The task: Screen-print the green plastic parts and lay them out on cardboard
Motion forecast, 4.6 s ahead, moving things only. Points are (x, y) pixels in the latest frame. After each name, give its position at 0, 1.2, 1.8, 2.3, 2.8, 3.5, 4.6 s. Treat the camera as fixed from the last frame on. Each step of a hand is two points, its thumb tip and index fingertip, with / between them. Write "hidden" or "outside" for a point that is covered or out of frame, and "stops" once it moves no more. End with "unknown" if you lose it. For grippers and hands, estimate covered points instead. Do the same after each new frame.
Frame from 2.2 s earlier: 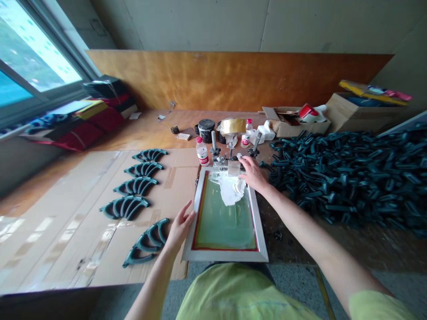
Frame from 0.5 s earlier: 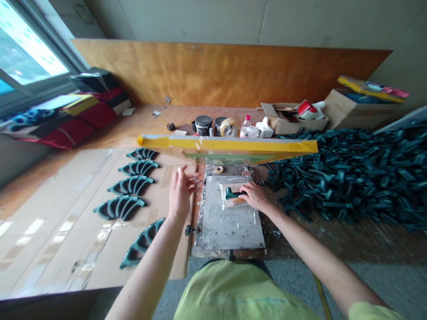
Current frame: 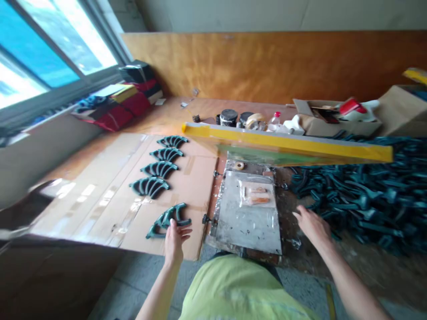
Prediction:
aluminium screen-printing frame: (274, 149) (274, 149) (274, 149) (274, 149) (256, 193) (244, 209) (256, 184)
small squeegee: hidden hidden hidden hidden (256, 154) (251, 180) (256, 154)
nested bunch of green plastic parts: (165, 221) (166, 221) (139, 209) (138, 212) stops
curved green plastic part: (177, 222) (147, 242) (118, 211) stops
left hand: (176, 220)/(183, 224) (182, 215)/(169, 222) (147, 217)/(139, 214) (175, 186)/(170, 180) (203, 173)/(208, 176) (215, 205)/(212, 196) (192, 164)/(209, 168)
right hand: (292, 213)/(294, 212) (259, 196)/(250, 193) (258, 196)/(251, 192) (244, 211)/(239, 196) (281, 184)/(275, 182) (257, 185)/(253, 186) (280, 163)/(279, 161)

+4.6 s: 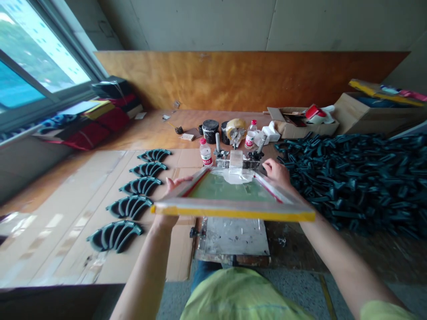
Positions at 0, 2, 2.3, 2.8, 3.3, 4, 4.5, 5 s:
aluminium screen-printing frame: (232, 191) (230, 212) (229, 216) (229, 216) (228, 217) (233, 158) stops
small squeegee: (236, 159) (236, 159) (234, 171) (244, 192) (234, 177) hidden hidden hidden
curved green plastic part: hidden hidden hidden hidden hidden (237, 194) (169, 230) (175, 235)
curved green plastic part: hidden hidden hidden hidden hidden hidden (292, 202) (254, 192)
left hand: (171, 179)/(191, 180) (182, 197)/(192, 196) (201, 217)/(195, 208) (200, 218)/(199, 212) (199, 217)/(197, 209) (198, 179)/(204, 178) (173, 225)/(175, 242) (181, 206)/(179, 215)
right hand: (260, 167)/(259, 165) (260, 185)/(255, 179) (237, 177)/(234, 168) (246, 197)/(244, 200) (237, 183)/(229, 171) (242, 201)/(242, 198) (292, 201)/(287, 202) (254, 195)/(255, 194)

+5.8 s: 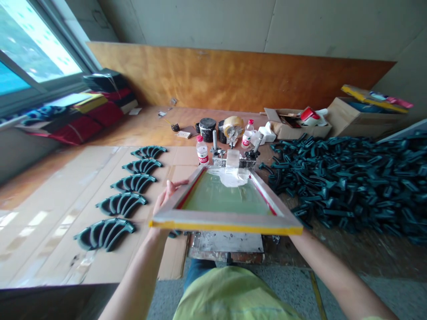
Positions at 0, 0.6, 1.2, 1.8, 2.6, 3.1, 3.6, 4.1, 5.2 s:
aluminium screen-printing frame: (225, 197) (224, 211) (224, 212) (226, 179) (229, 152) (229, 152) (229, 152) (227, 197) (223, 214)
small squeegee: (233, 159) (230, 183) (234, 201) (233, 158) (233, 158) (233, 158) (233, 158) (233, 158) (233, 197)
curved green plastic part: hidden hidden hidden hidden (154, 236) (157, 234) (166, 241) stops
curved green plastic part: hidden hidden hidden hidden (303, 208) (297, 213) (232, 197) hidden hidden
left hand: (173, 183)/(186, 185) (194, 213)/(194, 207) (196, 212)/(194, 208) (176, 168)/(189, 170) (157, 233)/(165, 240) (160, 232)/(159, 247) (173, 175)/(177, 174) (174, 185)/(187, 187) (195, 214)/(193, 207)
right hand: (252, 187)/(248, 186) (234, 186)/(232, 187) (237, 200)/(230, 201) (256, 168)/(256, 164) (290, 216)/(287, 216) (301, 221)/(298, 216) (242, 200)/(232, 197) (255, 184)/(249, 177) (239, 197)/(233, 199)

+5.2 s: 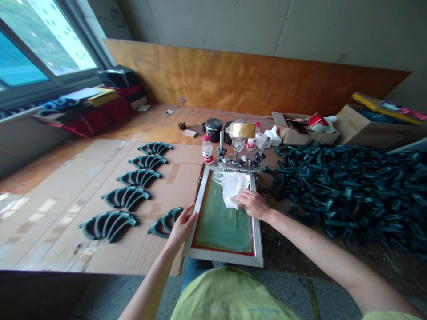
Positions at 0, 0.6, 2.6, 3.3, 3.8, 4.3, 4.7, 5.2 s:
aluminium screen-printing frame: (225, 215) (234, 189) (235, 197) (225, 213) (225, 215) (237, 174) (247, 157) (247, 157)
small squeegee: (236, 199) (240, 160) (240, 160) (239, 200) (236, 190) (241, 157) stops
curved green plastic part: hidden hidden hidden hidden hidden (239, 199) (228, 200) (140, 257)
left hand: (197, 212)/(196, 206) (182, 175)/(193, 176) (181, 177)/(194, 181) (197, 212)/(195, 206) (197, 212)/(196, 206) (182, 161)/(195, 164) (219, 202)/(223, 207) (144, 254)/(159, 252)
right hand: (242, 199)/(236, 200) (261, 170)/(261, 168) unknown

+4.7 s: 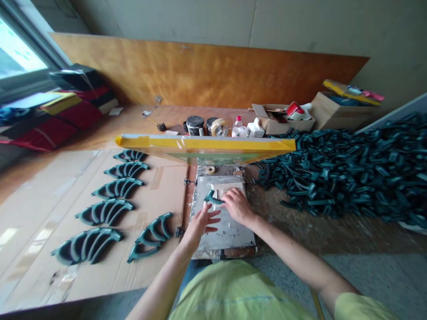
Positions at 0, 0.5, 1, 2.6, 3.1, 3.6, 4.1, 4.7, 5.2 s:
aluminium screen-printing frame: (212, 149) (212, 149) (212, 149) (212, 149) (208, 144) hidden (208, 213) stops
small squeegee: (224, 153) (224, 153) (224, 153) (224, 153) (224, 153) (224, 153) (223, 172) (227, 197) (224, 185)
curved green plastic part: (165, 224) (165, 224) (165, 224) (176, 150) stops
curved green plastic part: (155, 230) (155, 230) (155, 230) (168, 151) (170, 154) stops
curved green plastic part: (147, 239) (147, 239) (147, 239) (161, 150) (164, 154) stops
curved green plastic part: (139, 252) (139, 252) (139, 252) (156, 153) stops
curved green plastic part: (213, 198) (127, 272) (131, 265) (149, 157) stops
curved green plastic part: hidden (283, 204) (280, 198) hidden (212, 192) hidden hidden hidden hidden
left hand: (205, 201)/(211, 205) (134, 267)/(151, 262) (143, 256)/(141, 264) (176, 156)/(169, 154) (172, 165)/(176, 167) (162, 179)/(177, 181) (188, 209)/(186, 201) stops
right hand: (221, 207)/(221, 206) (287, 205)/(282, 204) (277, 194)/(278, 190) unknown

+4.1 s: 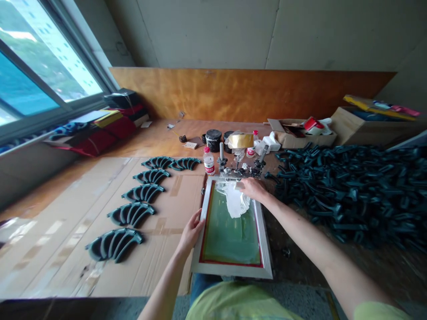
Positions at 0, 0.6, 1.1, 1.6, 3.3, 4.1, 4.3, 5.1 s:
aluminium screen-printing frame: (233, 226) (232, 226) (232, 226) (238, 185) (233, 211) (232, 225) (232, 226) (238, 181)
small squeegee: (240, 185) (244, 210) (241, 198) (240, 169) (240, 169) (242, 208) (238, 201) (240, 165)
left hand: (205, 219)/(202, 211) (205, 220)/(202, 213) (205, 219)/(202, 212) (186, 174)/(197, 177) (190, 196)/(197, 198) (203, 223)/(202, 217) (204, 222)/(203, 217) (185, 176)/(196, 177)
right hand: (241, 191)/(243, 187) (251, 210)/(248, 214) (242, 203)/(237, 199) (260, 191)/(259, 188) unknown

